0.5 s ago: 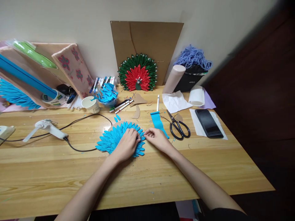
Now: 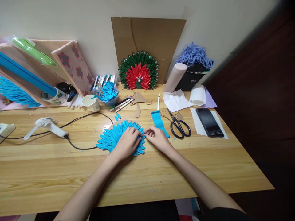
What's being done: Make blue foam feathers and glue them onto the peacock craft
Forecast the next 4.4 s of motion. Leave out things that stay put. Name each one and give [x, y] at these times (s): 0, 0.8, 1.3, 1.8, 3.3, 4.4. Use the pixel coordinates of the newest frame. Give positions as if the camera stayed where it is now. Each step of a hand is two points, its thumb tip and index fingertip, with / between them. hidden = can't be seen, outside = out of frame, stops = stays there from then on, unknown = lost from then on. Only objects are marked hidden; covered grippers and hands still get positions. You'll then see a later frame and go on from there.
left hand: [141, 138]/[142, 138] [144, 141]/[143, 138] [135, 131]/[135, 131] [142, 132]/[143, 132] stops

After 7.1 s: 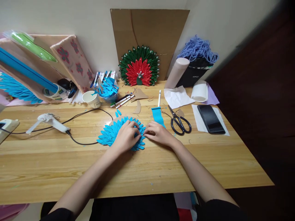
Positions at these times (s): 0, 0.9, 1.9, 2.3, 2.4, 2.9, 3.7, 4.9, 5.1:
left hand: [140, 134]/[140, 136] [139, 133]/[141, 133] [144, 134]/[145, 132] [145, 134]/[144, 132] [145, 133]/[144, 133] [142, 132]/[142, 133] [142, 132]/[142, 133] [142, 132]/[143, 132] [130, 122]/[130, 120]
right hand: [145, 135]/[144, 136] [143, 134]/[144, 135] [147, 132]/[146, 134] [147, 133]/[146, 134] [147, 132]/[146, 133] [144, 134]/[143, 134] [144, 134]/[142, 135] [145, 130]/[145, 131] [149, 130]/[148, 131]

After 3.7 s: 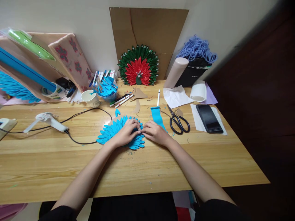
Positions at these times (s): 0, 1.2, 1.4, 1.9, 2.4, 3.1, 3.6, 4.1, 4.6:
blue foam peacock craft: [121, 133] [121, 133] [122, 134] [121, 136] [132, 121] [150, 117] stops
small blue foam feather: [116, 114] [116, 114] [116, 114] [116, 114] [116, 113] [117, 113] [117, 113] [87, 133] [37, 144]
left hand: [141, 131]/[141, 132] [141, 131]/[142, 131] [129, 121]/[129, 119] [116, 119]/[115, 120] [121, 107]/[119, 112] [116, 114]/[116, 112] [117, 116]/[117, 113] [83, 130]/[89, 130] [29, 143]/[38, 142]
right hand: [143, 133]/[141, 134] [144, 129]/[144, 130] [148, 129]/[147, 130] [143, 137]/[139, 138] [163, 111]/[158, 113] [174, 113]/[173, 110] [164, 118]/[161, 116] [125, 130]/[123, 132] [54, 130]/[59, 123]

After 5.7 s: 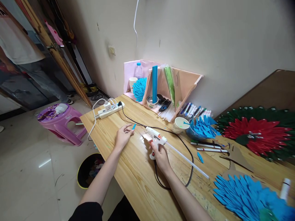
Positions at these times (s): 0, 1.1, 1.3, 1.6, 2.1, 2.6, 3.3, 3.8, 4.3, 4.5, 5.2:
blue foam peacock craft: [254, 200] [254, 200] [254, 200] [254, 200] [254, 200] [254, 200] [254, 200] [254, 200] [254, 200] [255, 200] [222, 195]
white hot glue gun: [155, 137] [153, 139] [152, 139] [153, 138] [153, 138] [156, 134] [147, 123] stops
small blue foam feather: [134, 127] [138, 130] [138, 130] [138, 130] [139, 130] [137, 129] [147, 145] [260, 211] outside outside outside
left hand: [135, 130]/[133, 125] [138, 133]/[138, 132] [138, 133]/[138, 132] [138, 133]/[138, 132] [138, 133]/[138, 132] [135, 132]/[136, 130] [147, 148]/[146, 145] outside/[260, 217] [231, 176]/[222, 169] [243, 176]/[232, 173] [235, 172]/[225, 168]
right hand: [152, 142]/[149, 145] [150, 144]/[149, 150] [150, 144]/[149, 151] [150, 144]/[150, 150] [150, 143]/[150, 151] [153, 138]/[149, 141] [163, 147]/[161, 143] [264, 219]/[254, 210] outside outside outside

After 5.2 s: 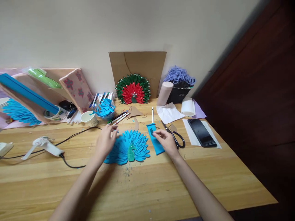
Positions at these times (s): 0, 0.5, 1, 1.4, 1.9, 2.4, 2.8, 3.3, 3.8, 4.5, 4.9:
left hand: [120, 131]/[120, 131] [141, 138]/[139, 141] [141, 144]/[140, 146] [140, 144]/[140, 146] [140, 144]/[140, 147] [141, 145]/[141, 147] [140, 139]/[140, 140] [141, 142]/[140, 144] [141, 142]/[140, 146] [138, 139]/[139, 141] [140, 136]/[140, 139]
right hand: [154, 133]/[153, 134] [149, 146]/[144, 145] [147, 148]/[141, 148] [147, 149]/[141, 148] [147, 149]/[142, 149] [147, 149]/[144, 147] [147, 148]/[145, 147] [146, 148]/[144, 147] [147, 148]/[143, 147] [150, 141]/[151, 143] [150, 138]/[152, 132]

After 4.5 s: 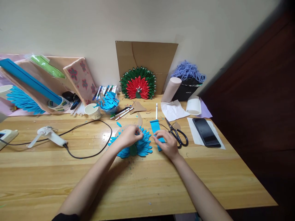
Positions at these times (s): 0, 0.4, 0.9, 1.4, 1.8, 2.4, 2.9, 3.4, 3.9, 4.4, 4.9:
small blue foam feather: hidden hidden hidden [164, 125] [164, 126] [157, 133] [150, 140] [163, 126] [160, 130] [152, 137] [150, 139]
left hand: [142, 135]/[142, 137] [144, 132]/[143, 134] [147, 132]/[146, 134] [126, 116]/[124, 118] [135, 123]/[133, 125] [146, 134]/[145, 137] [149, 138]/[149, 141] [149, 137]/[150, 134] [149, 137]/[148, 138] stops
right hand: [154, 137]/[155, 139] [154, 134]/[156, 128] [147, 138]/[148, 139] [170, 125]/[169, 125] [167, 126]/[165, 127] [159, 133]/[156, 129] [153, 139]/[151, 140] [167, 127]/[166, 126] [164, 129]/[163, 129] [155, 136]/[155, 135] [153, 137]/[152, 138]

